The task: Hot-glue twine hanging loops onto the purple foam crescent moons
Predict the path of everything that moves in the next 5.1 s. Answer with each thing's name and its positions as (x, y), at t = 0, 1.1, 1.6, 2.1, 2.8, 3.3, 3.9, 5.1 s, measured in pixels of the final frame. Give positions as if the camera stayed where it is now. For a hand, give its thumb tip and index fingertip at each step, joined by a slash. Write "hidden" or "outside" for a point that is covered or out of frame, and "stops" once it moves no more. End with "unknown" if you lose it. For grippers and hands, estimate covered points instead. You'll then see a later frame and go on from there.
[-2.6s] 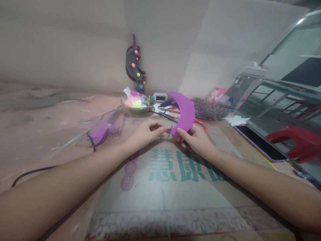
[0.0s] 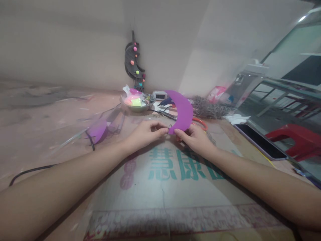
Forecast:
purple foam crescent moon: (185, 112) (184, 112) (186, 113) (171, 152) (169, 147) (166, 143) (168, 146) (168, 148)
blue hot glue gun: (167, 101) (167, 101) (167, 101) (167, 101) (167, 101) (167, 101) (167, 101) (180, 93)
gray twine strand: (169, 129) (168, 130) (167, 128) (169, 127) (174, 122) (212, 115) (227, 115) (162, 125)
left hand: (169, 130)/(168, 131) (167, 130)/(168, 134) (166, 126)/(165, 131) (164, 123)/(161, 131) (161, 120)/(156, 128) (158, 116)/(154, 126) (160, 118)/(155, 128) (162, 119)/(158, 131)
right hand: (175, 130)/(178, 138) (176, 130)/(178, 138) (179, 128)/(180, 135) (180, 134)/(171, 132) (184, 138)/(173, 122) (232, 113)/(234, 113) unknown

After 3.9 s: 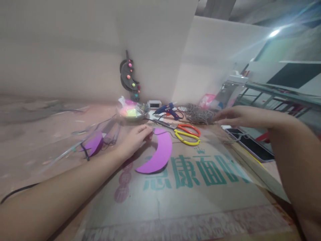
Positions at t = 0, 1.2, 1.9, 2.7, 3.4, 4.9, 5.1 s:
blue hot glue gun: (167, 109) (173, 104) (187, 131) (183, 136) stops
gray twine strand: (213, 123) (156, 134) stops

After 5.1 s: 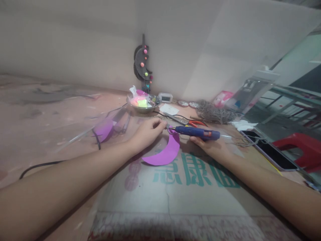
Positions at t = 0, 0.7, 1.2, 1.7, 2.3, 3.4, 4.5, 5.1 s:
blue hot glue gun: (198, 133) (198, 132) (198, 132) (198, 130) (224, 104) (182, 104) stops
gray twine strand: (168, 127) (168, 127) (168, 127) (169, 127) (169, 126) (169, 126) (171, 132) (173, 133)
left hand: (167, 122)/(162, 131) (167, 122)/(163, 131) (167, 123)/(163, 132) (168, 123)/(164, 132) (167, 122)/(163, 132) (167, 122)/(163, 132) (170, 127)/(166, 136) (171, 129)/(164, 138)
right hand: (189, 134)/(193, 133) (189, 134)/(191, 133) (190, 134)/(192, 132) (189, 133)/(192, 131) (221, 105)/(208, 116) (187, 122)/(184, 113) (183, 130)/(180, 119) (181, 133)/(181, 135)

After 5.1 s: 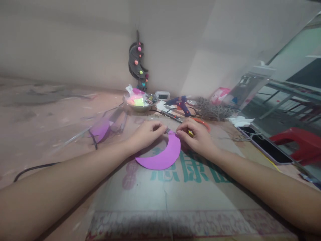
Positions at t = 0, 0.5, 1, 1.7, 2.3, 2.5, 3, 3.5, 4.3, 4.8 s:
purple foam crescent moon: (170, 155) (171, 159) (172, 161) (173, 152) (180, 151) (180, 154) (179, 153) (179, 160) (178, 164) (180, 156)
left hand: (168, 127)/(162, 136) (169, 130)/(164, 139) (171, 131)/(165, 141) (167, 123)/(163, 134) (172, 130)/(170, 129) (171, 132)/(171, 130) (171, 129)/(170, 132) (170, 129)/(167, 136) (171, 133)/(168, 140) (169, 128)/(165, 135)
right hand: (178, 131)/(178, 133) (177, 130)/(177, 132) (177, 131)/(177, 133) (186, 123)/(185, 122) (180, 127)/(186, 136) (178, 129)/(184, 138) (179, 129)/(185, 137) (179, 128)/(175, 122) (175, 133)/(176, 135) (183, 122)/(179, 123)

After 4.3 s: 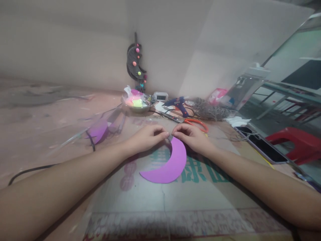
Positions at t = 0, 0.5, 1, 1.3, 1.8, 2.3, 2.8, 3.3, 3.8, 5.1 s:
purple foam crescent moon: (176, 165) (178, 156) (181, 152) (181, 150) (180, 152) (179, 150) (176, 149) (177, 150) (178, 151) (180, 156)
gray twine strand: (171, 137) (169, 131) (167, 126) (167, 126) (168, 127) (166, 124) (166, 123) (166, 124) (166, 126) (169, 131)
left hand: (169, 133)/(166, 140) (167, 128)/(163, 136) (163, 121)/(164, 127) (168, 130)/(169, 124) (167, 129)/(167, 127) (165, 126)/(166, 124) (164, 125)/(165, 123) (165, 127)/(166, 125) (166, 128)/(169, 124) (167, 129)/(163, 137)
right hand: (173, 134)/(174, 136) (181, 122)/(177, 124) (177, 127)/(183, 136) (178, 126)/(183, 135) (178, 126)/(183, 135) (177, 127)/(182, 135) (176, 127)/(178, 133) (176, 127)/(178, 134) (176, 128)/(179, 135) (181, 125)/(176, 120)

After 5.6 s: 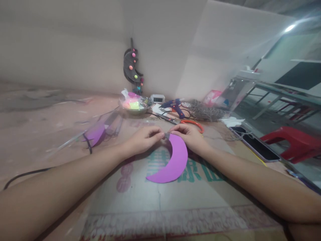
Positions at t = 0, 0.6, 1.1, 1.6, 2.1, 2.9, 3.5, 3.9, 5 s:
purple foam crescent moon: (178, 162) (176, 156) (177, 159) (177, 157) (175, 147) (175, 146) (175, 145) (173, 150) (175, 145)
gray twine strand: (167, 135) (165, 130) (166, 133) (166, 131) (162, 125) stops
left hand: (165, 134)/(162, 141) (162, 130)/(159, 138) (163, 132)/(160, 139) (163, 131)/(160, 138) (158, 125)/(157, 132) stops
right hand: (170, 133)/(169, 134) (177, 125)/(173, 122) (168, 136)/(168, 135) (168, 133)/(168, 136) (186, 115)/(183, 117) (194, 115)/(200, 113) (189, 123)/(194, 123) (172, 146)/(165, 147) (201, 112)/(201, 115)

